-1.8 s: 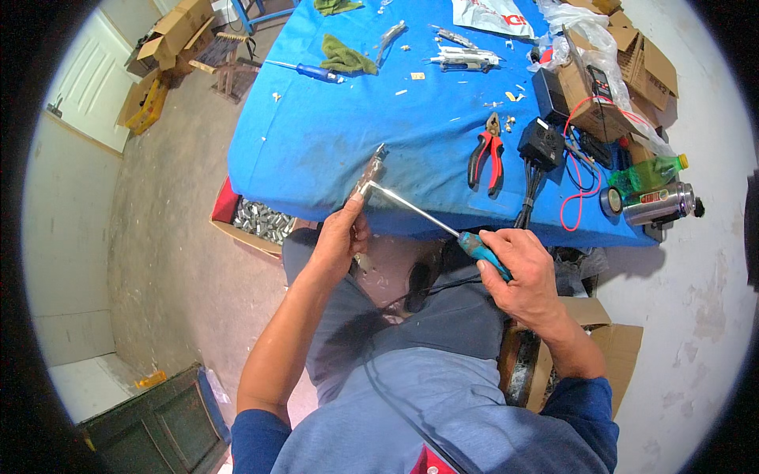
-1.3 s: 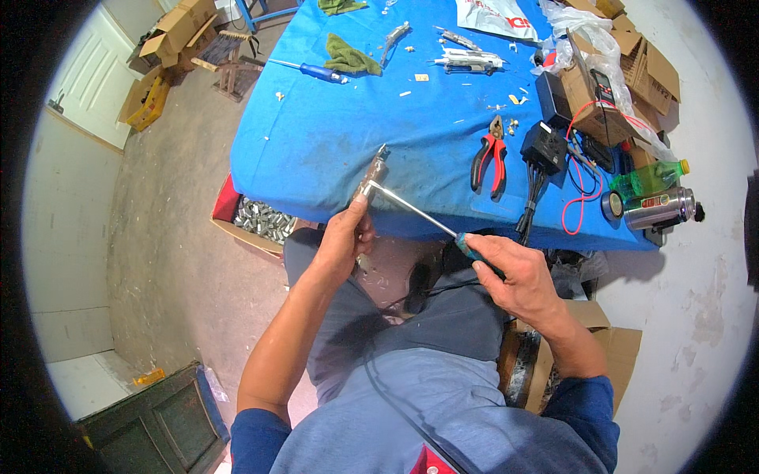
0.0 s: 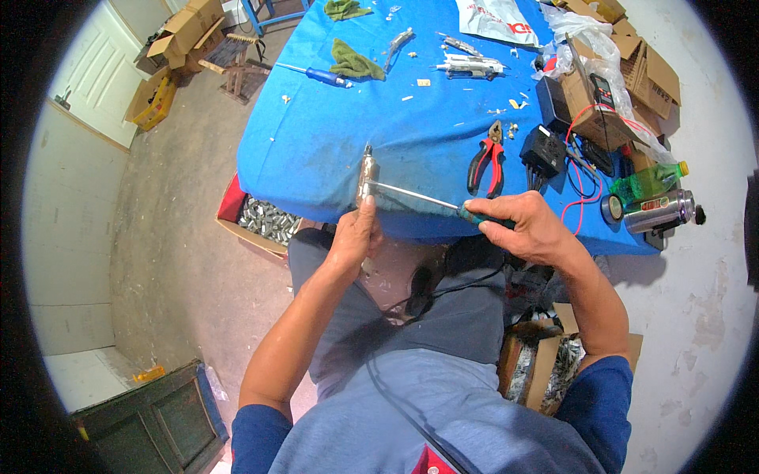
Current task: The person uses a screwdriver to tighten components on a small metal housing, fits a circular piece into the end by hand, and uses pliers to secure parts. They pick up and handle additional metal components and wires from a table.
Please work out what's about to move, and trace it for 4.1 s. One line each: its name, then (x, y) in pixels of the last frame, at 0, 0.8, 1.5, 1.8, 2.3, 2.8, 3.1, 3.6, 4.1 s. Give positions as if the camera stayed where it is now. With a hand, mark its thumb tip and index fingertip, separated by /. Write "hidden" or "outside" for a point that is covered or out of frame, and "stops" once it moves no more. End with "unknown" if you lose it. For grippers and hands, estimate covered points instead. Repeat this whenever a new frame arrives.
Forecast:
teal-handled screwdriver: (460, 211) (447, 226) (434, 234) (433, 243) (430, 242) (431, 241) (430, 244) (428, 243) (438, 244)
left hand: (369, 196)/(369, 229) (364, 197)/(361, 230) (359, 196)/(354, 230) (353, 200)/(349, 230) (353, 189)/(350, 225) (355, 190)/(344, 226) (356, 193)/(346, 228) (359, 195)/(352, 229) (363, 195)/(351, 229)
right hand: (486, 229)/(471, 207) (467, 234)/(451, 224) (455, 252)/(442, 228) (456, 262)/(443, 238) (448, 259)/(438, 241) (453, 251)/(440, 238) (456, 255)/(440, 236) (443, 270)/(439, 241) (460, 252)/(442, 242)

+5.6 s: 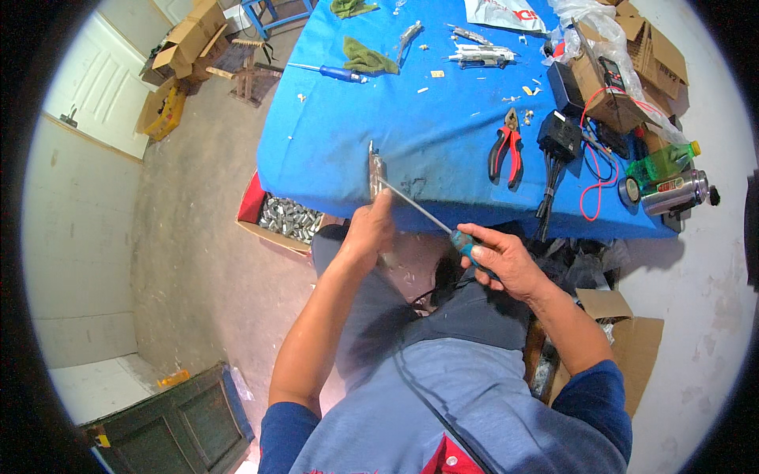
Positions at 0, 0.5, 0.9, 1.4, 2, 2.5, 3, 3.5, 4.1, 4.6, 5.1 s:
teal-handled screwdriver: (453, 235) (456, 225) (459, 226) (479, 229) (486, 218) (413, 176) (417, 177) (425, 186) (419, 185) (420, 183) (428, 184)
slim metal housing with pointed tip: (377, 174) (374, 172) (376, 176) (393, 177) (390, 176) (388, 186) (390, 187) (393, 188) (391, 186) (398, 178) (412, 207)
left hand: (385, 189)/(376, 223) (385, 183)/(376, 216) (387, 192)/(376, 224) (410, 196)/(403, 222) (409, 193)/(406, 221) (402, 194)/(411, 229) (401, 197)/(416, 228) (410, 196)/(421, 233) (406, 196)/(424, 232) (404, 194)/(425, 229) (356, 189)/(370, 220)
right hand: (474, 253)/(460, 232) (473, 241)/(461, 222) (479, 235)/(466, 220) (501, 232)/(486, 222) (502, 232)/(490, 224) (414, 196)/(411, 198) (415, 203)/(412, 200) (421, 224)/(427, 203) (420, 226)/(431, 202) (424, 216)/(433, 192) (461, 208)/(451, 185)

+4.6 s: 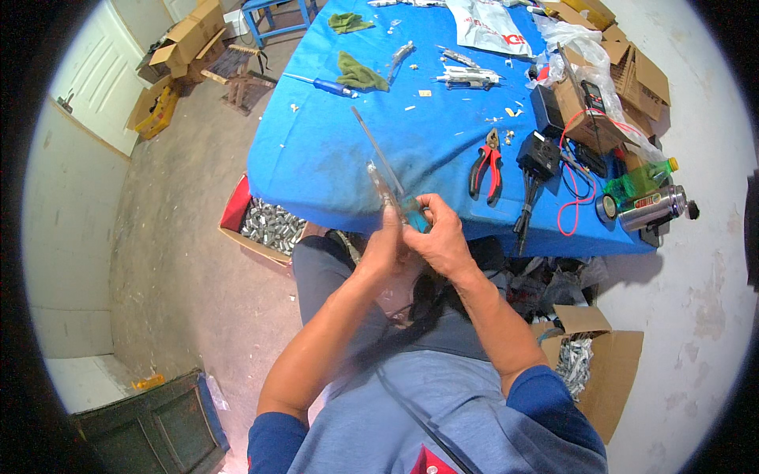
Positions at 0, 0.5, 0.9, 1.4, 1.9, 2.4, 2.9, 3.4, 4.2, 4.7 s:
teal-handled screwdriver: (402, 196) (411, 195) (409, 172) (472, 188) (482, 246) (480, 239) (487, 226) (479, 236) (484, 221) (480, 224)
slim metal housing with pointed tip: (382, 190) (394, 218) (404, 202) (406, 192) (407, 186) stops
left hand: (387, 205)/(405, 240) (341, 198)/(353, 229) (376, 208)/(370, 230) (379, 207)/(369, 227) (384, 206)/(373, 223) (385, 208)/(373, 227) (384, 207)/(372, 220) (382, 203)/(369, 220) stops
right hand: (405, 227)/(415, 205) (442, 220)/(432, 197) (441, 193)/(427, 171) (495, 212)/(492, 184) (500, 268)/(497, 243) (502, 264)/(495, 236) (511, 243)/(499, 224) (498, 251)/(489, 230) (504, 223)/(489, 219) (502, 242)/(491, 222)

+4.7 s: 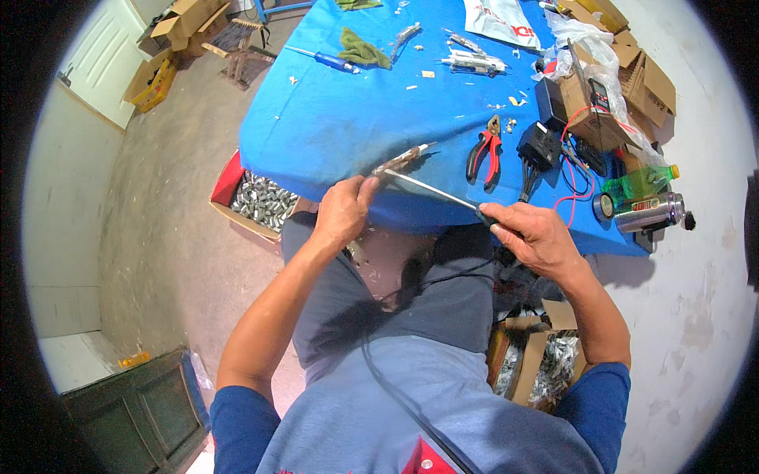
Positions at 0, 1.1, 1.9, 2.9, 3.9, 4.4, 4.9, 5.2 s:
teal-handled screwdriver: (477, 210) (478, 235) (471, 252) (480, 247) (494, 246) (501, 235) (505, 224) (510, 221)
slim metal housing with pointed tip: (398, 162) (414, 174) (398, 166) (409, 172) (417, 171) stops
left hand: (374, 179)/(363, 196) (387, 190)/(372, 209) (370, 177)/(370, 201) (394, 190)/(391, 218) (412, 195)/(406, 220) (414, 198)/(404, 222) (417, 199)/(401, 219) (421, 199)/(402, 222)
right hand: (498, 229)/(488, 208) (498, 245)/(487, 232) (484, 269)/(479, 254) (493, 272)/(492, 247) (509, 268)/(507, 245) (517, 262)/(513, 237) (524, 250)/(517, 228) (529, 242)/(523, 221)

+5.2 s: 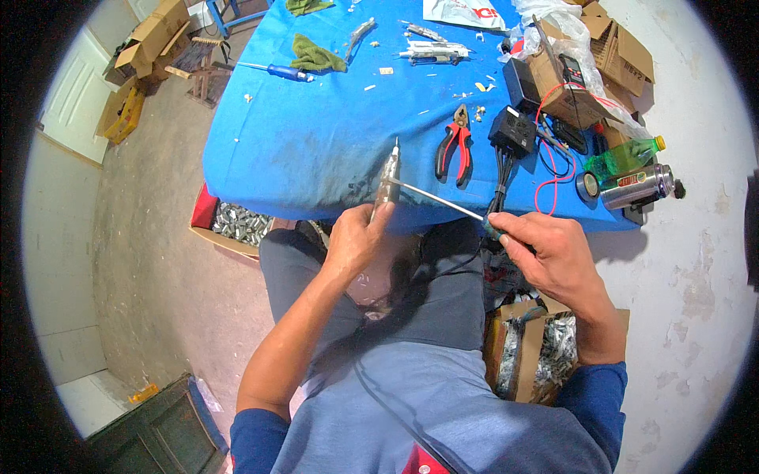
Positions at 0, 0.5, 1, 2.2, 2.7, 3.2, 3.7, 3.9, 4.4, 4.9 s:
teal-handled screwdriver: (484, 220) (478, 213) (469, 225) (471, 222) (465, 231) (460, 224) (463, 228) (461, 227) (449, 219) (469, 199)
slim metal housing with pointed tip: (389, 178) (388, 179) (377, 173) (377, 173) (369, 174) (368, 174) (363, 169) stops
left hand: (390, 205)/(375, 230) (390, 203)/(375, 227) (377, 189)/(366, 211) (372, 200)/(365, 228) (367, 197)/(358, 229) (365, 198)/(359, 232) (362, 192)/(355, 228) stops
right hand: (507, 240)/(499, 220) (508, 239)/(494, 217) (492, 227)/(477, 220) (492, 235)/(482, 214) (483, 241)/(474, 219) (482, 236)/(470, 215) (483, 237)/(474, 219) (484, 238)/(475, 218) (475, 233)/(464, 212) (493, 204)/(486, 185)

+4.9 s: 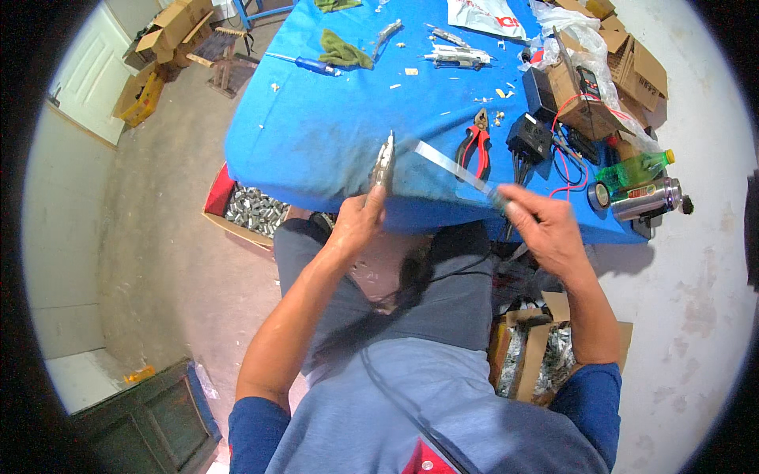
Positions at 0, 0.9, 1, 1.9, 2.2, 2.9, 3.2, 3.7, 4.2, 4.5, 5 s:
teal-handled screwdriver: (490, 193) (394, 143) stops
slim metal housing with pointed tip: (383, 167) (397, 216) (399, 227) (426, 286) (443, 293) (479, 320) (455, 339) (447, 338) (433, 338) (432, 336) (434, 324)
left hand: (381, 185)/(378, 218) (394, 246)/(392, 273) (405, 257)/(400, 282) (411, 311)/(409, 327) (403, 314)/(393, 333) (434, 352)/(413, 351) (453, 349)/(439, 343) (448, 341)/(442, 337) (428, 313)/(438, 324) (432, 314)/(437, 332) (422, 309)/(429, 328)
right hand: (510, 204)/(504, 185) (398, 209)/(405, 201) (402, 217)/(393, 217) (434, 312)/(425, 270) (456, 316)/(443, 282) (507, 314)/(484, 305) (471, 331)/(458, 329) (462, 341)/(446, 335) (441, 337)/(432, 329) (442, 334)/(441, 321) (434, 346)/(439, 322)

